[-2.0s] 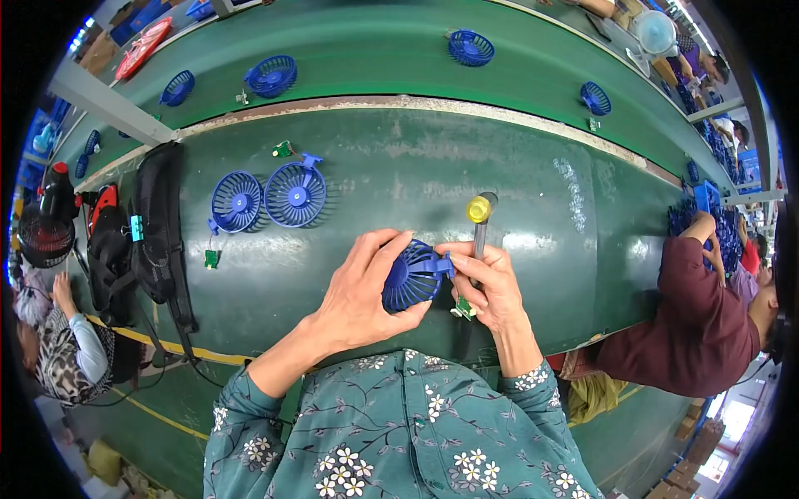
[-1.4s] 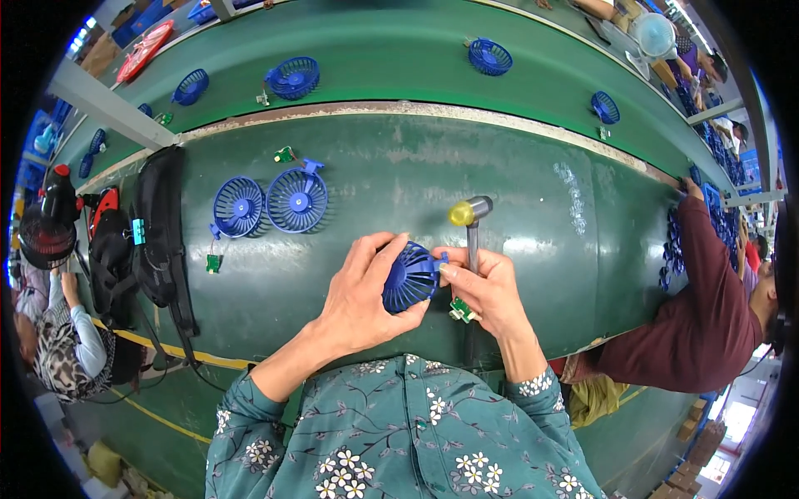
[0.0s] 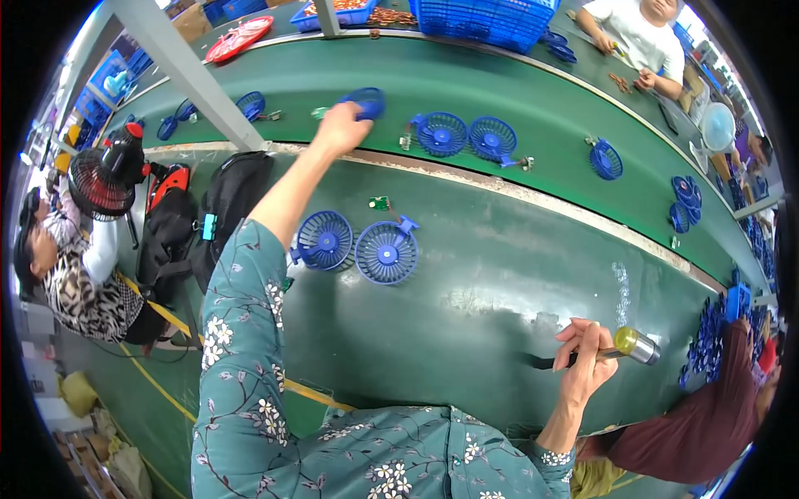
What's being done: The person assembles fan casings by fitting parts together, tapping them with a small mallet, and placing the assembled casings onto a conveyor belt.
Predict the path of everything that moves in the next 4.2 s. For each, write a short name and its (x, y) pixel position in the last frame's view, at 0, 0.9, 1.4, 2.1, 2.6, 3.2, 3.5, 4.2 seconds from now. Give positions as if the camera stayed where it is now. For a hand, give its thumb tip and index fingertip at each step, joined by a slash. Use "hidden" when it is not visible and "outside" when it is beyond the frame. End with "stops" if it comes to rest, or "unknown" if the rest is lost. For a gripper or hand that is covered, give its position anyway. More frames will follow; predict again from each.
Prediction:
small mallet with yellow tip: (605, 353) (603, 328) (539, 301) (529, 307) (514, 323) (508, 332) (506, 351) (543, 307)
blue fan casing with circuit board: (362, 104) (436, 122) stops
blue fan casing with circuit board: (250, 106) (271, 126) (485, 324) (502, 334) (485, 312) (489, 311) (484, 315) (491, 338)
left hand: (371, 125)/(361, 115) (331, 106)/(324, 105) (473, 371)/(471, 357) (477, 327)/(492, 337) (471, 324)/(479, 330) (479, 329)/(481, 320) (477, 332)/(482, 330) (482, 375)/(499, 355)
right hand: (596, 327)/(575, 325) (590, 305)/(574, 306) (523, 300)/(517, 309) (517, 315)/(522, 314) (491, 332)/(492, 316) (497, 355)/(513, 342) (494, 361)/(502, 347) (516, 318)/(517, 324)

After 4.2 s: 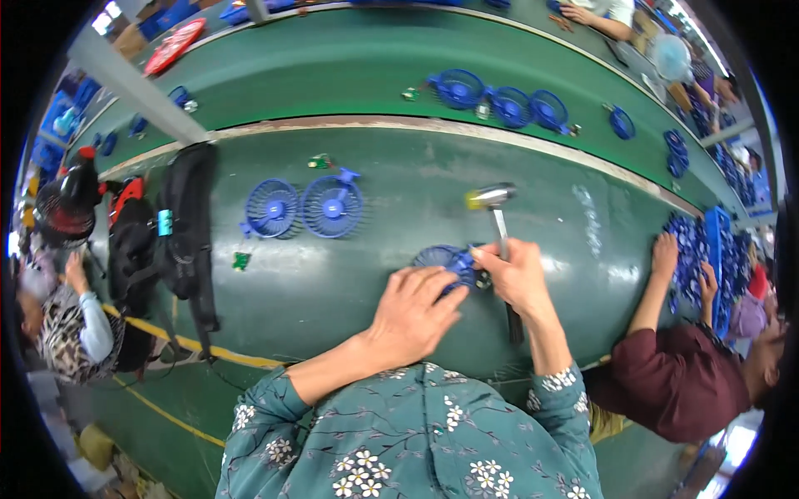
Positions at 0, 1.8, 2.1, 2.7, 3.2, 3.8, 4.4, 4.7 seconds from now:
small mallet with yellow tip: (502, 237) (591, 237) (584, 238) (559, 253) (499, 268) (517, 260) (531, 258) (511, 258)
blue fan casing with circuit board: (443, 268) (433, 285) (433, 285) (432, 283) (447, 297) (449, 282) (405, 73) (405, 73)
blue fan casing with circuit board: (178, 97) (178, 97) (178, 97) (178, 97) (178, 97) (178, 97) (178, 97) (267, 71)
left hand: (452, 317)/(463, 292) (438, 312)/(435, 261) (433, 311)/(434, 261) (430, 304)/(431, 253) (448, 325)/(456, 267) (461, 310)/(442, 237) (324, 94)/(309, 71) (325, 90)/(312, 78)
right hand: (475, 252)/(479, 259) (580, 233)/(578, 235) (573, 237)/(572, 239) (539, 255)/(536, 251) (484, 272)/(467, 276) (487, 270)/(480, 260) (506, 256)/(501, 252) (490, 259)/(485, 258)

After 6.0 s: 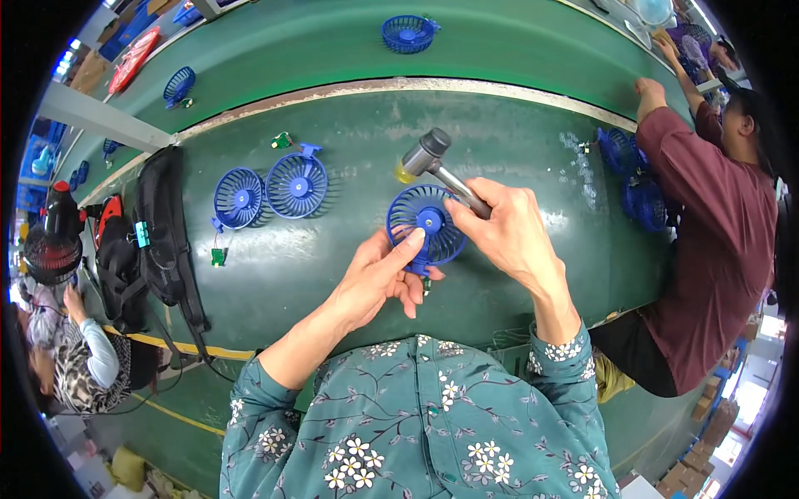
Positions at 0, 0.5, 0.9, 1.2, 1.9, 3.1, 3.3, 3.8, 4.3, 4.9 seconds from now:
small mallet with yellow tip: (459, 190) (461, 170) (457, 243) (469, 236) (431, 266) (508, 228) (539, 223) (584, 184) (517, 217) (504, 225)
blue fan casing with circuit board: (427, 223) (415, 202) (407, 190) (406, 189) (437, 208) (439, 234) (432, 241) (431, 249) (430, 258) (437, 263)
left hand: (417, 235)/(424, 236) (420, 230)/(436, 237) (407, 219)/(423, 223) (410, 216)/(425, 215) (409, 219)/(422, 250) (441, 273)/(453, 247) (432, 278)/(445, 254) (439, 279)/(431, 226) (437, 282)/(437, 218) (444, 293)/(445, 225)
right hand: (456, 205)/(467, 203) (445, 181)/(459, 177) (441, 263)/(445, 252) (464, 261)/(468, 241) (437, 273)/(426, 253) (511, 242)/(516, 219) (534, 227)/(535, 227) (576, 187)/(580, 188) (499, 218)/(485, 221) (484, 226)/(465, 234)

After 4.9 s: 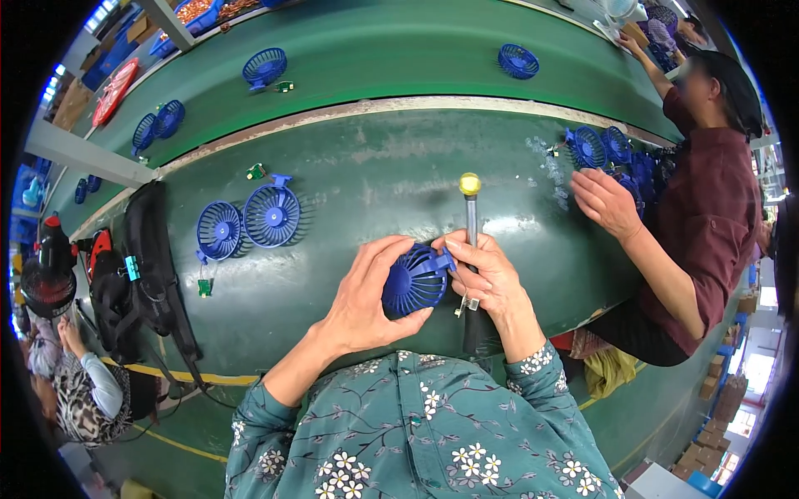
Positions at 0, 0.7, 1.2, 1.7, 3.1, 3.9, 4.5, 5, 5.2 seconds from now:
small mallet with yellow tip: (472, 237) (515, 193) (507, 232) (443, 208) (431, 184) (421, 237) (397, 270) (447, 202) (443, 212)
blue fan casing with circuit board: (413, 279) (409, 140) (534, 54) stops
blue fan casing with circuit board: (169, 119) (169, 119) (187, 105) (316, 150) (367, 203) (360, 204) (387, 216) (411, 251) (409, 251)
left hand: (419, 309)/(412, 243) (408, 166)/(390, 130) (204, 126)/(190, 116) (327, 157)/(317, 174) (387, 232)/(404, 234) (379, 235)/(389, 230) (372, 232)/(394, 256) (417, 290)/(418, 257) (422, 283)/(423, 254)
right hand: (452, 240)/(434, 250) (487, 199)/(491, 196) (484, 227)/(472, 227) (411, 220)/(413, 203) (410, 194)/(416, 195) (421, 264)/(425, 248) (406, 270)/(396, 249) (424, 218)/(431, 228) (433, 224)/(446, 229)

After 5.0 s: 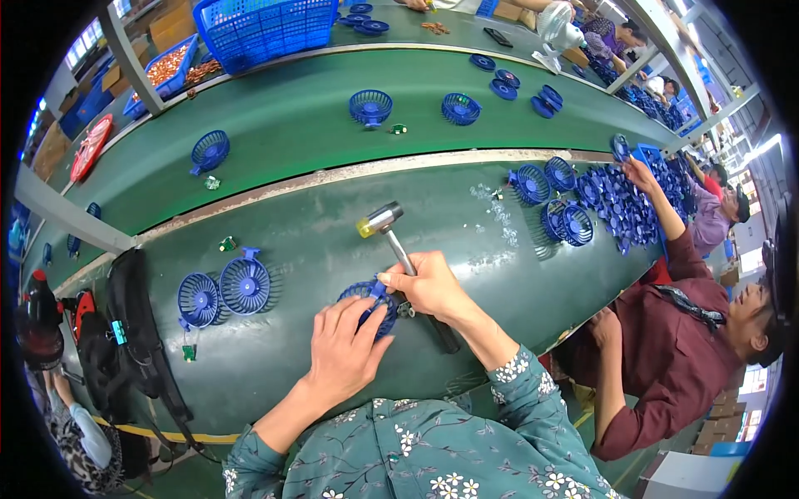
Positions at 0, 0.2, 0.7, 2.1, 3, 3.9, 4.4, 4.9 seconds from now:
small mallet with yellow tip: (402, 258) (401, 268) (414, 298) (457, 242) (422, 282) (426, 294) (420, 312) (418, 289)
blue fan casing with circuit board: (368, 309) (370, 308) (365, 311) (361, 333) (376, 336) (369, 335) (367, 333) (361, 324)
left hand: (384, 341)/(380, 313) (388, 334)/(385, 309) (385, 338)/(381, 317) (376, 353)/(359, 301) (389, 363)/(378, 306) (386, 359)/(366, 300) (386, 353)/(357, 299) (358, 307)/(353, 289)
right hand: (383, 276)/(391, 283) (392, 279)/(405, 282) (425, 309)/(423, 293) (454, 248)/(463, 246) (405, 290)/(402, 304) (397, 313)/(391, 307) (400, 325)/(406, 325) (405, 298)/(409, 296)

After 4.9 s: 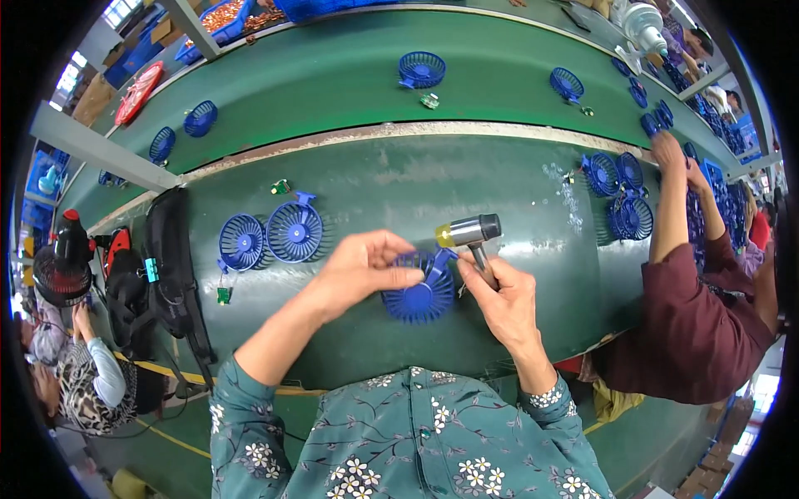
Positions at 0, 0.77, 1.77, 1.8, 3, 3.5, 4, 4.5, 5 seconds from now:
small mallet with yellow tip: (482, 262) (438, 271) (493, 240) (490, 238) (444, 290) (428, 309) (418, 312) stops
blue fan casing with circuit board: (418, 289) (417, 65) stops
blue fan casing with circuit board: (295, 232) (348, 258) (453, 266) (451, 267) (397, 233) (401, 229) (387, 232) (410, 250) (415, 261)
left hand: (417, 270)/(414, 251) (355, 268)/(349, 274) (391, 267)/(393, 253) (390, 268)/(393, 254) (389, 271)/(397, 255) (410, 288)/(393, 246) (403, 283)/(386, 249) (400, 305)/(362, 243) (395, 303)/(364, 244)
right hand: (467, 269)/(471, 268) (417, 290)/(422, 276) (481, 239)/(479, 265) (478, 237)/(477, 264) (426, 304)/(426, 303) (434, 317)/(425, 282) (421, 319)/(414, 290) (417, 312)/(409, 284) (412, 314)/(404, 292)

